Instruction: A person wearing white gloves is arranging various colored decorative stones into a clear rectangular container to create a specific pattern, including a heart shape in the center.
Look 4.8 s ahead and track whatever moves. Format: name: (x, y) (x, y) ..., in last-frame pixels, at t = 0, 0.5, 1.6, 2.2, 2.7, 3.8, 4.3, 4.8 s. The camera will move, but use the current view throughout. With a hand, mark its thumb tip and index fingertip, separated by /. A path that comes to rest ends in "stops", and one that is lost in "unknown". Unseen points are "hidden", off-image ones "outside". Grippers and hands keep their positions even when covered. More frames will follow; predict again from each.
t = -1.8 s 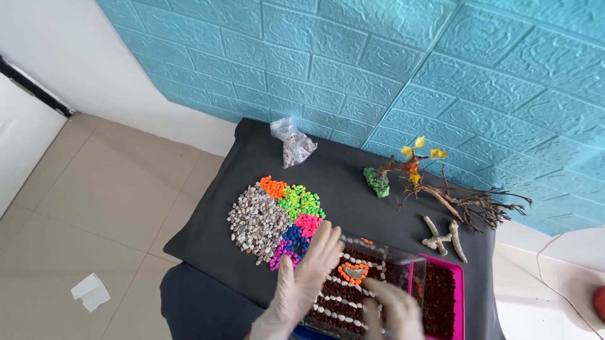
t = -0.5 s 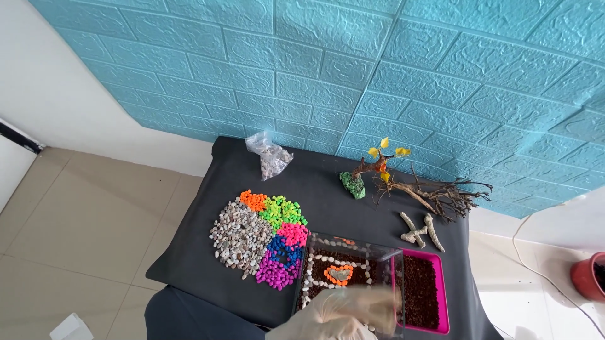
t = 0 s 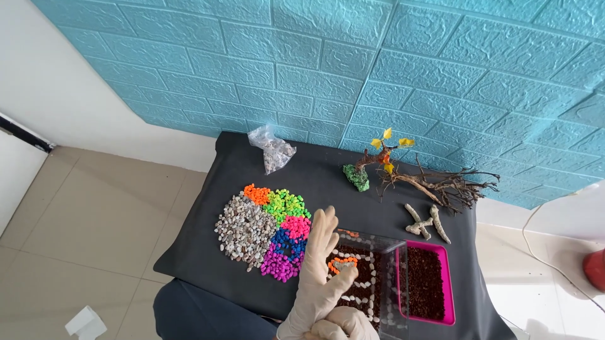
left hand: (355, 271)/(320, 214) (290, 246)/(286, 269) (284, 258)/(279, 256) (286, 236)/(279, 232) (286, 257)/(281, 255) (291, 264)/(286, 257) (286, 258)/(289, 255) (298, 261)/(297, 257)

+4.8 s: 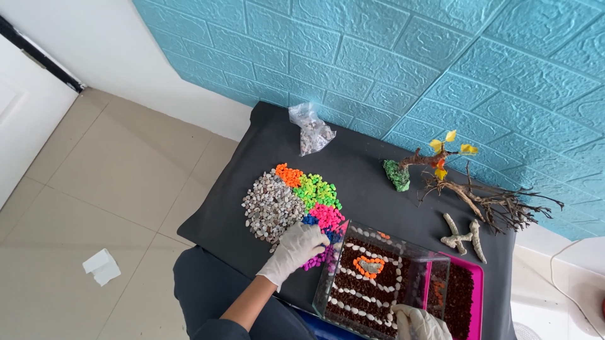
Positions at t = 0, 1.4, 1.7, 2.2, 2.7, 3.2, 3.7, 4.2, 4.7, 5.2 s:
left hand: (323, 249)/(323, 245) (293, 234)/(293, 226) (297, 241)/(295, 235) (318, 261)/(316, 256) (321, 260)/(317, 250) (296, 249)/(301, 237) (295, 234)/(292, 228) (297, 232)/(291, 231) (302, 240)/(302, 231) (304, 237)/(301, 232)

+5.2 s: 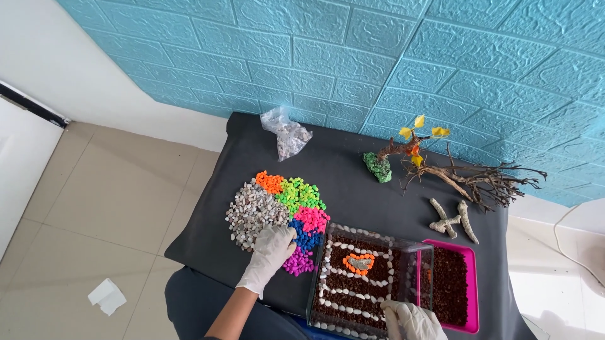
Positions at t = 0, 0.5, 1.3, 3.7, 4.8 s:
left hand: (292, 243)/(288, 239) (300, 249)/(299, 245) (304, 247)/(300, 240) (284, 240)/(290, 226) (297, 227)/(295, 225)
right hand: (390, 312)/(387, 307) (395, 311)/(391, 310) (395, 308)/(391, 309) (399, 313)/(399, 313) (395, 305)/(391, 306)

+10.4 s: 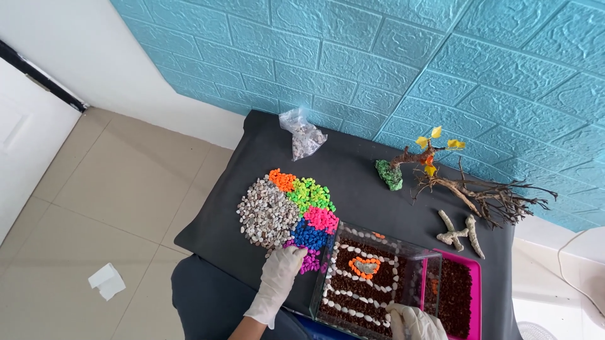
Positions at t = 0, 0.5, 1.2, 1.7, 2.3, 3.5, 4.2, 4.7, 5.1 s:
left hand: (299, 259)/(304, 249) (261, 236)/(257, 219) (283, 239)/(277, 211) (291, 223)/(280, 195) (288, 247)/(277, 222) (234, 209)/(221, 199) stops
right hand: (396, 313)/(392, 313) (395, 314)/(391, 311) (393, 310)/(392, 310) (399, 310)/(395, 313) (472, 315)/(463, 322) (431, 310)/(432, 293) (426, 310)/(430, 295) (441, 316)/(438, 303) (432, 317)/(433, 310)

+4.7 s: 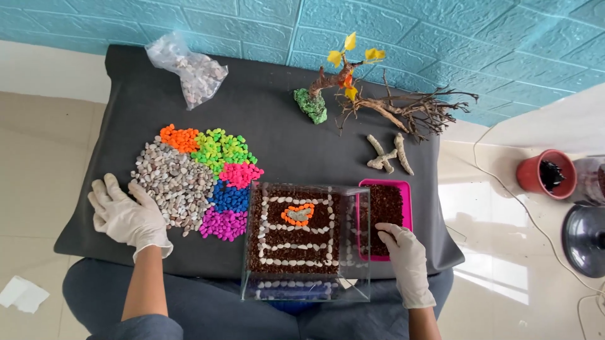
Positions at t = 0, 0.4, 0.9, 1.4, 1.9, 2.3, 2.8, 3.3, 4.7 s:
pink plastic tray of soil: (386, 219) (386, 219) (386, 219) (386, 219) (386, 219) (386, 219) (379, 214) (382, 211) (395, 230)
right hand: (382, 238)/(378, 227) (374, 241)/(375, 234) (374, 240)/(374, 233) (375, 243)/(374, 234) (369, 249)/(373, 233) (378, 244)/(375, 230) (364, 261)/(370, 250) (363, 256)/(368, 246) (418, 235)/(439, 222)

